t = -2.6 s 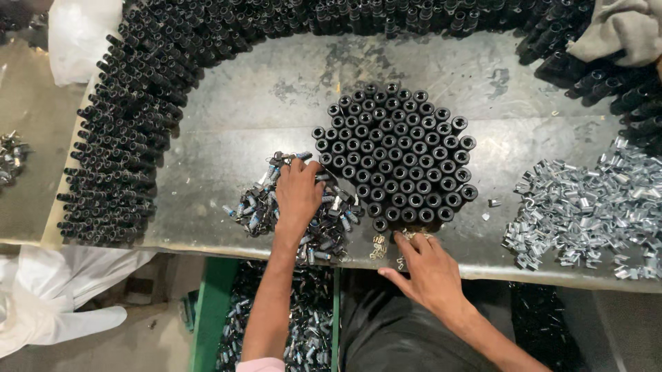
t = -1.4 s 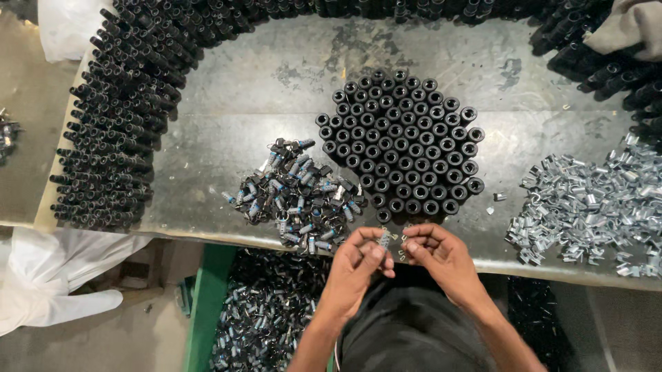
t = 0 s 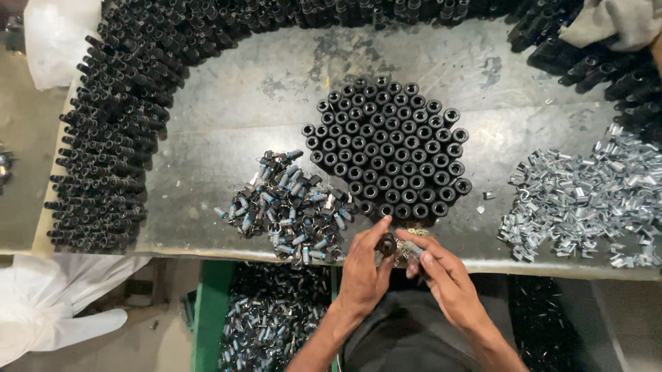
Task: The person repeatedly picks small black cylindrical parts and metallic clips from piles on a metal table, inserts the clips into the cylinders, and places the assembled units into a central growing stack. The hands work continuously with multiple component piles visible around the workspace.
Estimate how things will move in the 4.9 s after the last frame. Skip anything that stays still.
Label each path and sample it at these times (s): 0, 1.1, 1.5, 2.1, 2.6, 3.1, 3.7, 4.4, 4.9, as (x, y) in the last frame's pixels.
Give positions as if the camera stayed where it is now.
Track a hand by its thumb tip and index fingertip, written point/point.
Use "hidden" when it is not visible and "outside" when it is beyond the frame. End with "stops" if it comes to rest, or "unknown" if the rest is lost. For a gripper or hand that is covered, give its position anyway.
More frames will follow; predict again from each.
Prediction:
black cylindrical lock housing: (386, 246) (430, 264) (430, 270) hidden hidden hidden hidden hidden hidden
black cylindrical lock housing: (367, 208) (367, 208) (367, 208) (367, 208) (367, 208) (367, 208) (367, 208) (365, 208) (390, 251)
blue-grey lock core with key: (412, 249) (441, 266) (440, 273) hidden hidden hidden hidden hidden hidden
blue-grey lock core with key: hidden hidden hidden hidden (333, 219) (390, 248) (403, 257) (423, 259) (396, 257)
left hand: (390, 254)/(387, 232) (416, 272)/(425, 254) (417, 278)/(425, 243) (339, 213)/(345, 202) (333, 224)/(328, 217) (381, 253)/(386, 250) (398, 264)/(400, 256) (369, 215)/(362, 208) (384, 249)/(396, 232)
right hand: (421, 259)/(404, 246) (429, 275)/(432, 262) (425, 278)/(435, 266) (426, 302)/(419, 272) (393, 264)/(393, 254) (399, 256)/(405, 248) (418, 270)/(423, 263) (429, 250)/(417, 249) (406, 266)/(403, 250)

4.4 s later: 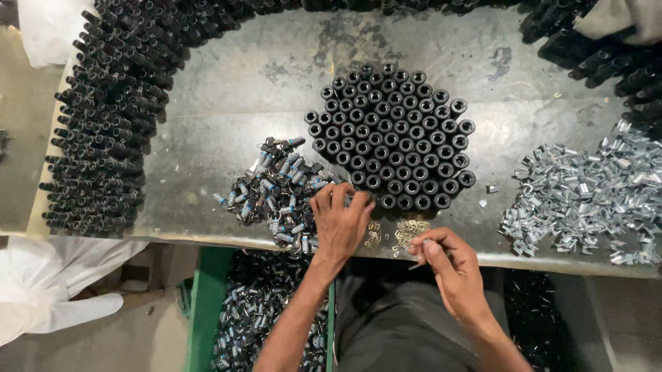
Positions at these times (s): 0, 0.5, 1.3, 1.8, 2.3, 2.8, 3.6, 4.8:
black cylindrical lock housing: (367, 198) (392, 242) hidden hidden hidden hidden hidden hidden
black cylindrical lock housing: (388, 202) (388, 202) (388, 202) (388, 202) (388, 202) (388, 202) (395, 245) hidden
blue-grey lock core with key: (424, 251) (397, 248) hidden hidden hidden hidden hidden hidden
blue-grey lock core with key: hidden hidden hidden (363, 233) (401, 245) (429, 258) (397, 252) hidden
left hand: (370, 206)/(364, 198) (385, 241)/(398, 224) (336, 221)/(343, 208) (354, 232)/(364, 222) (394, 252)/(399, 242) (419, 256)/(409, 247) (390, 250)/(403, 236) (333, 211)/(329, 203)
right hand: (430, 243)/(418, 241) (407, 258)/(404, 242) (445, 302)/(435, 275) (397, 258)/(395, 246) (411, 253)/(415, 244) (439, 251)/(422, 248) (411, 262)/(408, 247) (387, 262)/(389, 230)

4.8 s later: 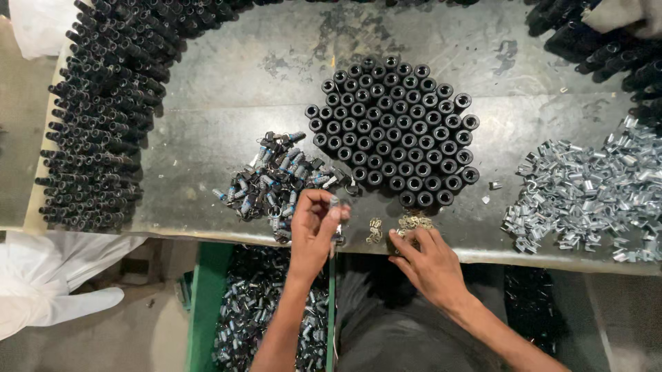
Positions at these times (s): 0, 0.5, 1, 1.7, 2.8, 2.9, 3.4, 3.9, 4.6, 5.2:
black cylindrical lock housing: (408, 198) (408, 198) (408, 198) (405, 218) (430, 253) hidden hidden hidden hidden hidden
black cylindrical lock housing: (397, 183) (397, 183) (397, 183) (397, 183) (397, 183) (397, 183) (397, 183) (397, 183) (397, 183) (391, 215)
blue-grey lock core with key: (335, 204) (375, 239) (404, 246) (439, 239) (447, 259) (470, 254) hidden hidden hidden hidden
blue-grey lock core with key: hidden hidden hidden hidden hidden hidden hidden (309, 200) (405, 238) (423, 226)
left hand: (336, 210)/(332, 202) (365, 244)/(373, 236) (393, 252)/(399, 242) (415, 225)/(409, 212) (413, 261)/(420, 239) (450, 317)/(453, 262) (319, 178)/(320, 171) (321, 201)/(317, 190) (398, 245)/(400, 241) (400, 223)/(400, 202)
right hand: (390, 261)/(392, 229) (401, 256)/(399, 244) (417, 252)/(424, 244) (444, 241)/(429, 228) (425, 271)/(426, 256) (466, 281)/(460, 267) (415, 256)/(411, 231) (387, 261)/(384, 244) (410, 243)/(406, 229) (432, 238)/(421, 218)

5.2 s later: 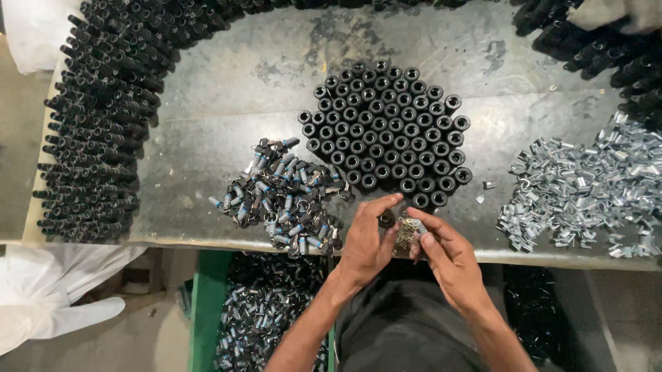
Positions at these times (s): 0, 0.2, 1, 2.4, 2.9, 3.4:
black cylindrical lock housing: (386, 219) (384, 230) (443, 264) hidden hidden hidden
black cylindrical lock housing: (368, 181) (368, 181) (368, 181) (368, 181) (368, 181) (381, 223)
blue-grey lock core with key: (418, 228) (410, 236) (456, 268) hidden hidden hidden
blue-grey lock core with key: hidden hidden hidden (387, 241) (424, 235) (402, 229)
left hand: (394, 227)/(394, 206) (395, 241)/(398, 217) (427, 286)/(431, 270) (378, 244)/(385, 238) (394, 227)/(384, 218) (385, 231)/(385, 204)
right hand: (428, 240)/(416, 221) (417, 243)/(414, 228) (443, 279)/(447, 263) (401, 241)/(407, 234) (428, 237)/(414, 229) (408, 238)/(400, 220)

